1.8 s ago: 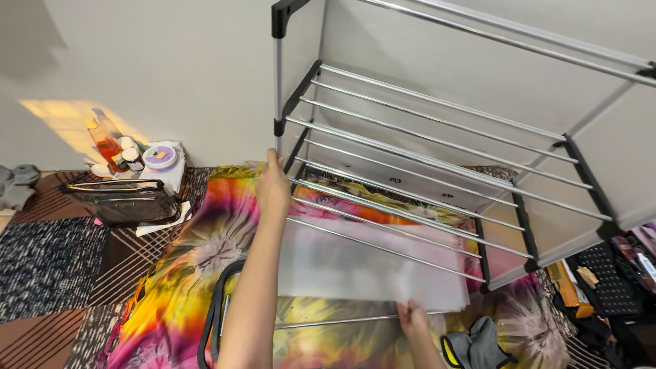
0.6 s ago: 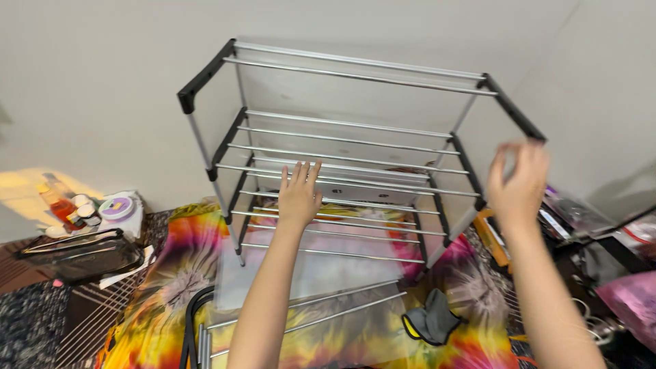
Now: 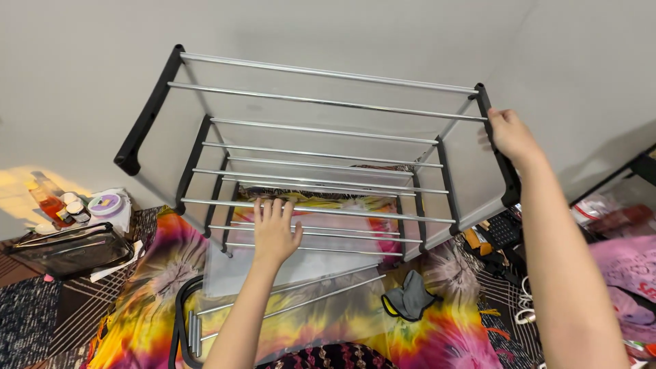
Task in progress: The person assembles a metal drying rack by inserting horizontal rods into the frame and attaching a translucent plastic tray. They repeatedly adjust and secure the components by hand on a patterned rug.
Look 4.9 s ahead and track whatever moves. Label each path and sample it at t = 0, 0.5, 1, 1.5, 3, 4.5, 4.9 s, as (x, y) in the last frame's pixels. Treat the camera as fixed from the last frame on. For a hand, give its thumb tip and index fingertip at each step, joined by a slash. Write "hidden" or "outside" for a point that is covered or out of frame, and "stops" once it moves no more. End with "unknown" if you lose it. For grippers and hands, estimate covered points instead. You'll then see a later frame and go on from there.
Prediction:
metal rack with black brackets and translucent panels: (320, 169) (318, 179) (330, 183) (325, 181) (320, 176) (323, 169) (328, 173)
long silver metal rod: (328, 103) (318, 130) (319, 145) (317, 143) (310, 142) (309, 135) (314, 135)
left hand: (300, 221)/(292, 201) (485, 161)/(482, 137) (505, 174)/(510, 162) (520, 176)/(500, 171) (501, 177)/(503, 169) (500, 180)/(500, 178) (522, 178)/(517, 169)
right hand: (492, 111)/(492, 119) (525, 147)/(511, 159) (540, 165)/(522, 185) (530, 169)/(518, 187) (531, 167)/(519, 187) (542, 165)/(530, 189) (549, 164)/(533, 186)

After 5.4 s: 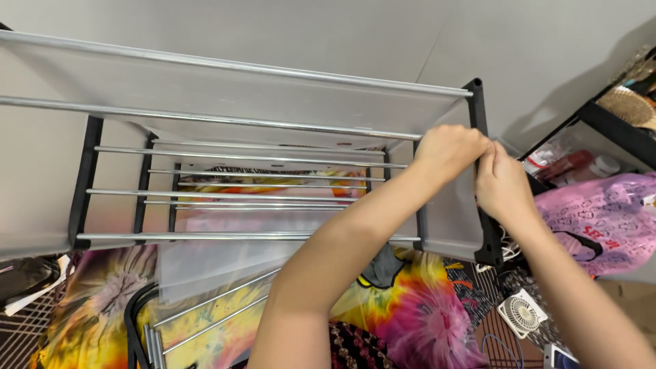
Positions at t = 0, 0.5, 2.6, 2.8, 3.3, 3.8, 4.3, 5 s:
metal rack with black brackets and translucent panels: (256, 166) (257, 172) (277, 188) (264, 193) (242, 198) (245, 198) (228, 199) (240, 208)
long silver metal rod: (241, 122) (238, 123) (263, 123) (256, 125) (262, 144) (269, 163) (255, 156) (245, 154)
left hand: (478, 145)/(469, 151) (456, 158)/(456, 159) outside outside outside outside outside outside

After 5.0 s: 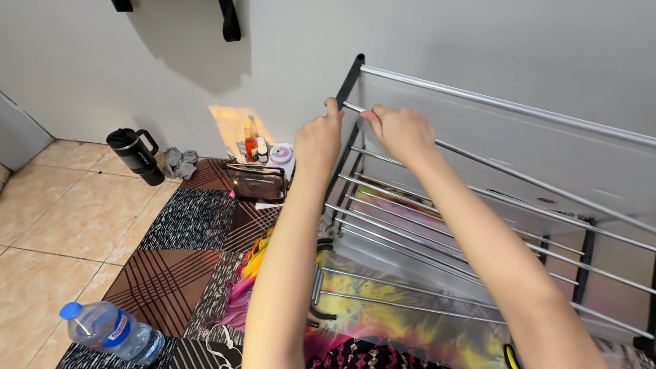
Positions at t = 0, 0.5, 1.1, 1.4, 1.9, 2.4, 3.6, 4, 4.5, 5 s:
metal rack with black brackets and translucent panels: (487, 205) (485, 204) (492, 201) (487, 197) (488, 199) (490, 198) (488, 197) (469, 200) (463, 199) (465, 170)
long silver metal rod: (502, 169) (496, 156) (497, 155) (499, 153) (497, 152) (495, 159) (554, 191) (568, 243) (490, 270) (479, 228)
left hand: (344, 113)/(327, 105) (343, 114)/(328, 107) (343, 114)/(333, 108) (341, 114)/(328, 106) (346, 111)/(332, 103) (350, 111)/(334, 103) (350, 98)/(331, 90) (347, 108)/(336, 97) (353, 106)/(339, 98) (335, 119)/(336, 105)
right hand: (363, 114)/(378, 123) (366, 120)/(386, 119) (390, 126)/(412, 127) (379, 117)/(385, 133) (371, 113)/(387, 113) (366, 114)/(381, 120) (414, 179)/(429, 176) (403, 276)/(410, 263) (349, 343)/(331, 334) (397, 305)/(377, 297)

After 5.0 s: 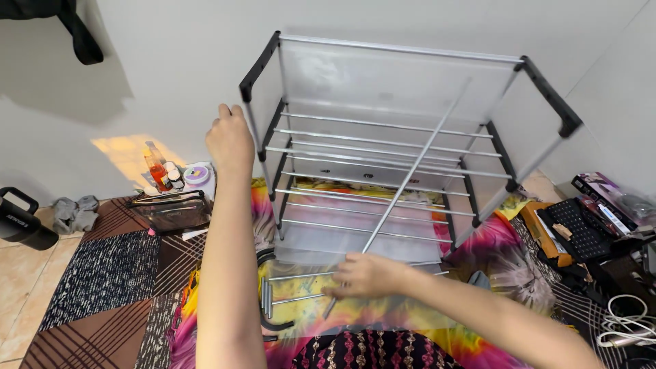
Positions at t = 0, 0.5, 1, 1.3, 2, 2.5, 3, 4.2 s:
metal rack with black brackets and translucent panels: (379, 154) (379, 154) (379, 154) (379, 154) (379, 154) (379, 154) (379, 154) (363, 163)
long silver metal rod: (400, 195) (406, 203) (330, 262) (326, 300) (355, 279) (356, 280) (349, 279) (369, 270)
long silver metal rod: (333, 273) (333, 273) (333, 273) (333, 273) (346, 250) (352, 265) (353, 270) (370, 265)
long silver metal rod: (316, 296) (316, 296) (316, 296) (316, 296) (345, 259) (351, 267) (352, 272) (370, 267)
left hand: (237, 126)/(233, 112) (370, 214)/(364, 214) (315, 273)/(315, 264) (302, 308)/(298, 299) (320, 289)/(319, 269) (309, 281)/(311, 270) (312, 284)/(309, 268) (398, 208)/(394, 192)
right hand: (345, 291)/(323, 291) (347, 310)/(328, 306) (416, 259)/(405, 245) (427, 286)/(421, 283) (414, 279)/(406, 257) (412, 290)/(407, 271) (408, 276)/(400, 258) (514, 179)/(519, 151)

